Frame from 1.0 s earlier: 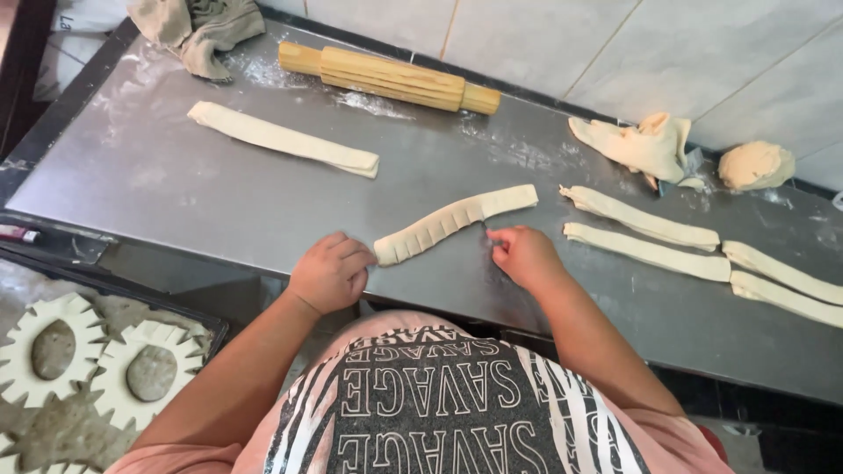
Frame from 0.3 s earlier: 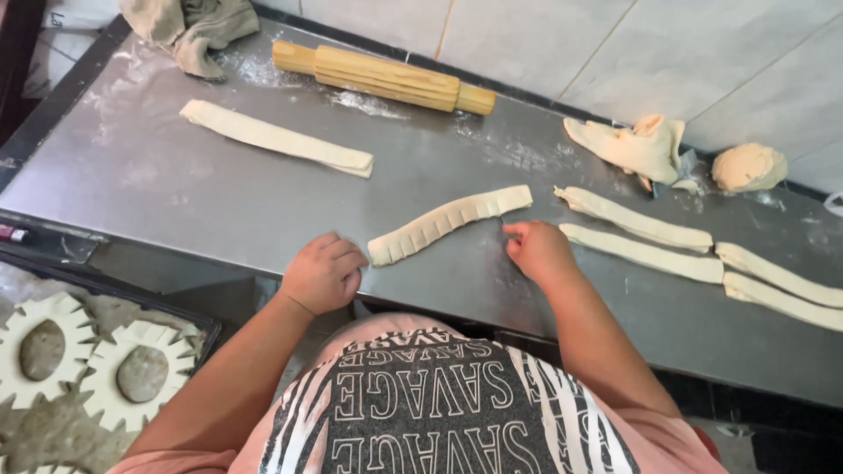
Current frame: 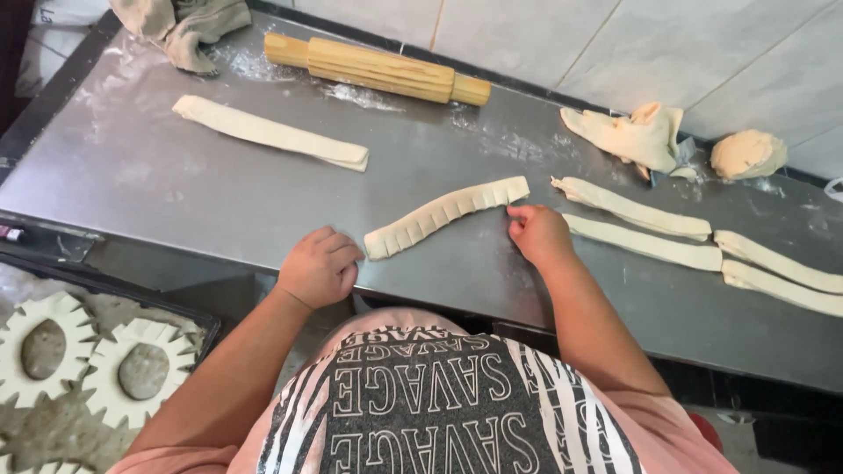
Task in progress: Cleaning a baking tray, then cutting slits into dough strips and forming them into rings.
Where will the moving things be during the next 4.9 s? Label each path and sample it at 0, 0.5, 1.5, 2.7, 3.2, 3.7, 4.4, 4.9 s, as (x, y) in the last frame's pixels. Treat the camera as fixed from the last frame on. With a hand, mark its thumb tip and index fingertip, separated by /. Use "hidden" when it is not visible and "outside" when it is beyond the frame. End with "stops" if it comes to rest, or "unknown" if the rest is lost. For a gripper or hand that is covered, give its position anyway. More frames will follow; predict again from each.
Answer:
slitted dough strip: (444, 209) (444, 209) (466, 214) outside outside outside outside outside
small cutting blade: (508, 205) (525, 227) hidden hidden hidden hidden hidden hidden
left hand: (350, 257)/(355, 259) (355, 255)/(355, 252) (416, 248)/(398, 236) outside outside outside outside outside
right hand: (515, 224)/(510, 213) (539, 245)/(532, 235) (505, 188)/(526, 178) outside outside outside outside (200, 244)/(187, 244)

